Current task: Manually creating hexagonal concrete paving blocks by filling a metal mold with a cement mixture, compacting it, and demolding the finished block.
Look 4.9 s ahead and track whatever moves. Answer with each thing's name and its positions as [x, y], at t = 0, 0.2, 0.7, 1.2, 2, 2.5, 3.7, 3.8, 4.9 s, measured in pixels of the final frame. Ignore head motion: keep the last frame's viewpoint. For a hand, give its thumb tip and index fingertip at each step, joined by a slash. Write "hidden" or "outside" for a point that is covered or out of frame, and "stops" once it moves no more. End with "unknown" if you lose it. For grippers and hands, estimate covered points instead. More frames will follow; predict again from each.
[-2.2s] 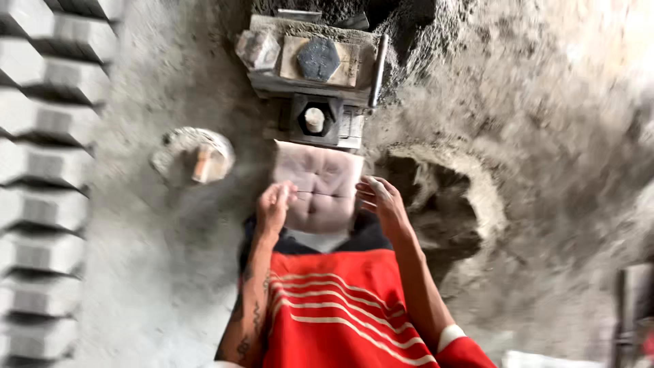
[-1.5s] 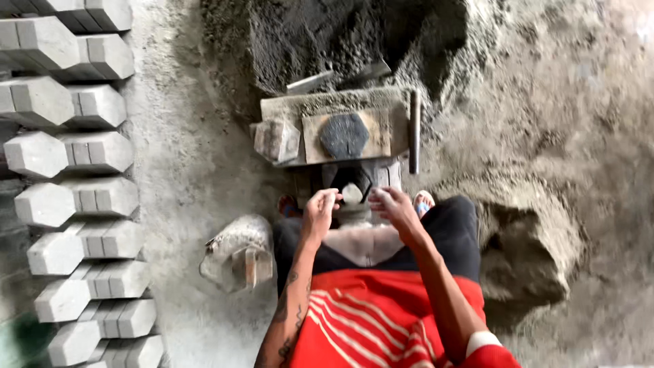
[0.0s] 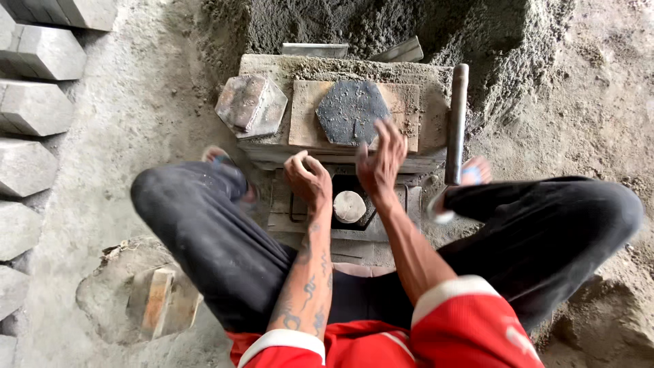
dark hexagonal base plate: [352, 112] [352, 112] [351, 106] [343, 97] [354, 91] [352, 83] [352, 83] [352, 83] hidden
metal hexagonal mold with handles: [349, 200] [349, 200] [349, 200] [349, 200] [349, 200] [349, 200] [354, 181] [354, 154] [358, 102]
left hand: [310, 158]/[309, 154] [316, 173]/[317, 170] [328, 133]/[322, 112] [320, 106]/[315, 100] [336, 101]/[332, 110] [299, 125]/[302, 131] [268, 148]/[278, 168] [266, 124]/[276, 144] [334, 60]/[322, 39]
right hand: [364, 142]/[377, 117] [367, 175]/[371, 149] [345, 159]/[369, 114] [350, 146]/[358, 108] [365, 154]/[375, 107] [365, 158]/[383, 123] [432, 147]/[428, 163] [430, 121]/[426, 137] [382, 75]/[404, 49]

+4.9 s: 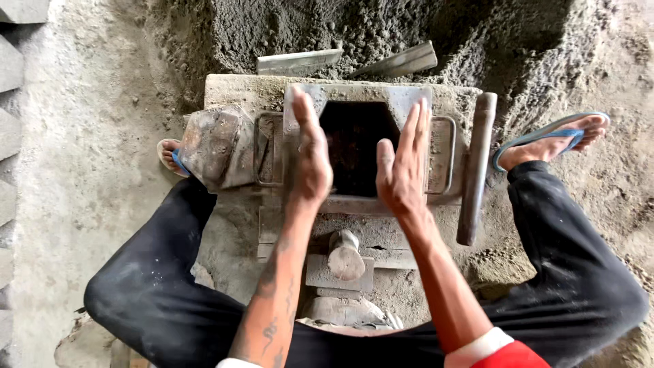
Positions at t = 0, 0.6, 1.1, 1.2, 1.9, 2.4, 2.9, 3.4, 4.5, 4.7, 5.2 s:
flat scraper blade: [299, 61] [299, 61] [299, 61] [299, 61] [299, 61] [299, 61] [309, 61] [240, 31] [332, 14] [331, 29] [309, 43]
flat scraper blade: [396, 62] [396, 62] [396, 62] [396, 62] [396, 62] [396, 62] [389, 61] [476, 22] [378, 1] [383, 21] [406, 43]
left hand: [321, 129]/[304, 94] [304, 158]/[295, 118] [288, 158]/[284, 119] [281, 162]/[279, 122] [318, 144]/[294, 114] [309, 141]/[315, 104] [309, 55]/[299, 39] [242, 24]/[237, 37] [319, 18]/[319, 26] [319, 34]/[319, 40] [314, 50]/[309, 57]
right hand: [384, 140]/[416, 106] [347, 116]/[339, 82] [350, 152]/[369, 113] [344, 161]/[366, 120] [391, 143]/[432, 119] [377, 157]/[368, 131] [395, 47]/[392, 39] [476, 37]/[474, 50] [391, 16]/[382, 9] [396, 35]/[386, 28] [415, 61]/[406, 62]

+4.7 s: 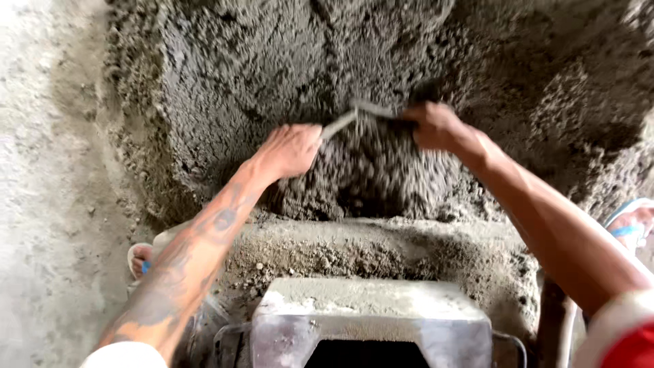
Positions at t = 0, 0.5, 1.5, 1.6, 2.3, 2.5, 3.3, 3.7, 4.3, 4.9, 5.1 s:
flat scraper blade: [327, 131] [300, 145] [296, 154] [292, 164] [346, 334] outside outside [329, 353] [270, 152] [305, 151] [305, 144]
flat scraper blade: [396, 114] [428, 138] [426, 151] [434, 159] outside [462, 323] outside outside [466, 197] [389, 190] [396, 189]
left hand: [312, 143]/[312, 144] [306, 158]/[301, 163] [308, 164]/[302, 143] [305, 185]/[300, 156] outside/[317, 363] outside outside outside [243, 190]/[255, 164] [290, 174]/[297, 160] [281, 170]/[294, 158]
right hand: [416, 135]/[401, 122] [441, 163]/[428, 163] [432, 188]/[418, 172] [443, 204]/[425, 185] outside outside outside outside [506, 189]/[472, 162] [369, 190]/[357, 183] [375, 191]/[364, 180]

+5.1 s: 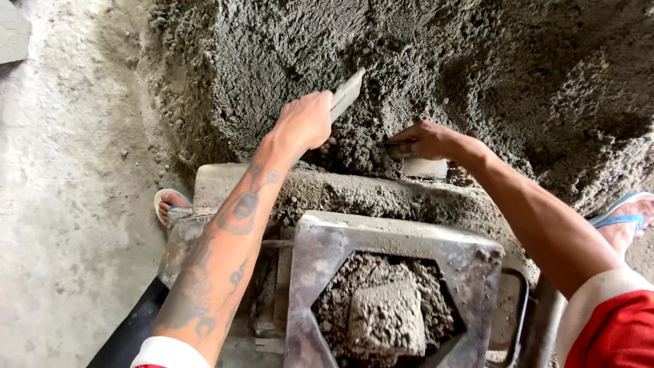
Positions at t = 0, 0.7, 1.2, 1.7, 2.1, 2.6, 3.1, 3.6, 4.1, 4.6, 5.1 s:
flat scraper blade: [339, 102] [324, 231] [290, 316] [368, 306] [407, 322] [314, 248] [335, 109] [341, 85] [349, 104] [332, 160] [377, 283]
flat scraper blade: [417, 156] [479, 216] [395, 261] [414, 313] [409, 365] [404, 287] [454, 123] [418, 126] [411, 156] [488, 198] [444, 216]
left hand: [317, 122]/[327, 115] [319, 280]/[320, 243] [302, 345]/[301, 317] [375, 340]/[362, 304] [378, 330]/[400, 300] [310, 294]/[305, 257] [315, 128]/[322, 125] [329, 113]/[338, 94] [331, 122]/[344, 111] [310, 205]/[318, 171] [349, 316]/[363, 292]
right hand: [398, 154]/[388, 145] [463, 273]/[470, 236] [456, 281]/[425, 264] outside/[429, 340] outside/[444, 360] [482, 307]/[456, 296] [470, 124]/[459, 104] [432, 126]/[421, 122] [408, 150]/[400, 143] [498, 199]/[468, 176] [483, 288]/[471, 248]

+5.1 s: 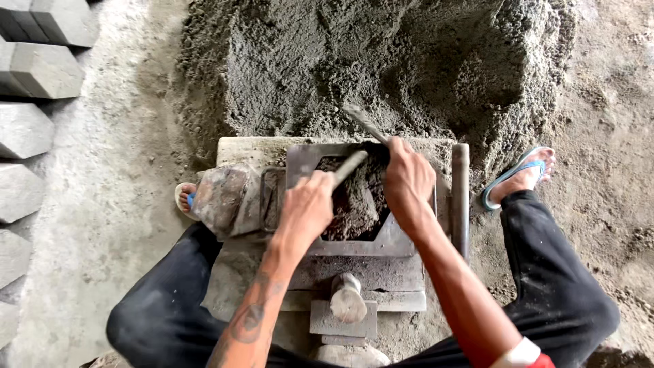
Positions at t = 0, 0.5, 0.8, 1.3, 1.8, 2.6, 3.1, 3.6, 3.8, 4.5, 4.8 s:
flat scraper blade: [339, 173] [307, 179] [323, 158] [352, 156] [299, 141] [318, 131] [304, 124] stops
flat scraper blade: [374, 132] [393, 171] [413, 168] [368, 215] [356, 169] [362, 130] [367, 119] stops
left hand: [325, 196]/[333, 186] [318, 193]/[309, 188] [318, 179]/[318, 170] [337, 170]/[353, 165] [292, 166]/[291, 153] [302, 141]/[311, 128] [313, 112]/[307, 132] [319, 205]/[333, 194] [308, 223]/[306, 218] outside outside
right hand: [405, 174]/[397, 155] [404, 207]/[395, 186] [430, 216]/[419, 204] [395, 213]/[384, 204] [390, 172]/[376, 166] [374, 126]/[371, 130] [373, 115]/[379, 120] [376, 190]/[378, 176] [350, 209]/[348, 202] outside outside

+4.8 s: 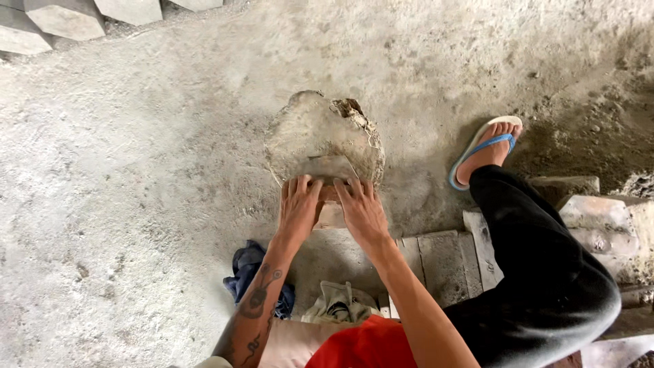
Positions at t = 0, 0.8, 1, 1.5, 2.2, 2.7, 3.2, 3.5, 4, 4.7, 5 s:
hexagonal press lid with wooden handle: [328, 191] outside outside outside outside outside outside outside outside outside outside
left hand: [320, 202]/[319, 183] [632, 362]/outside outside outside outside outside outside outside outside outside outside
right hand: [343, 206]/[338, 183] outside outside outside outside outside outside outside outside outside outside

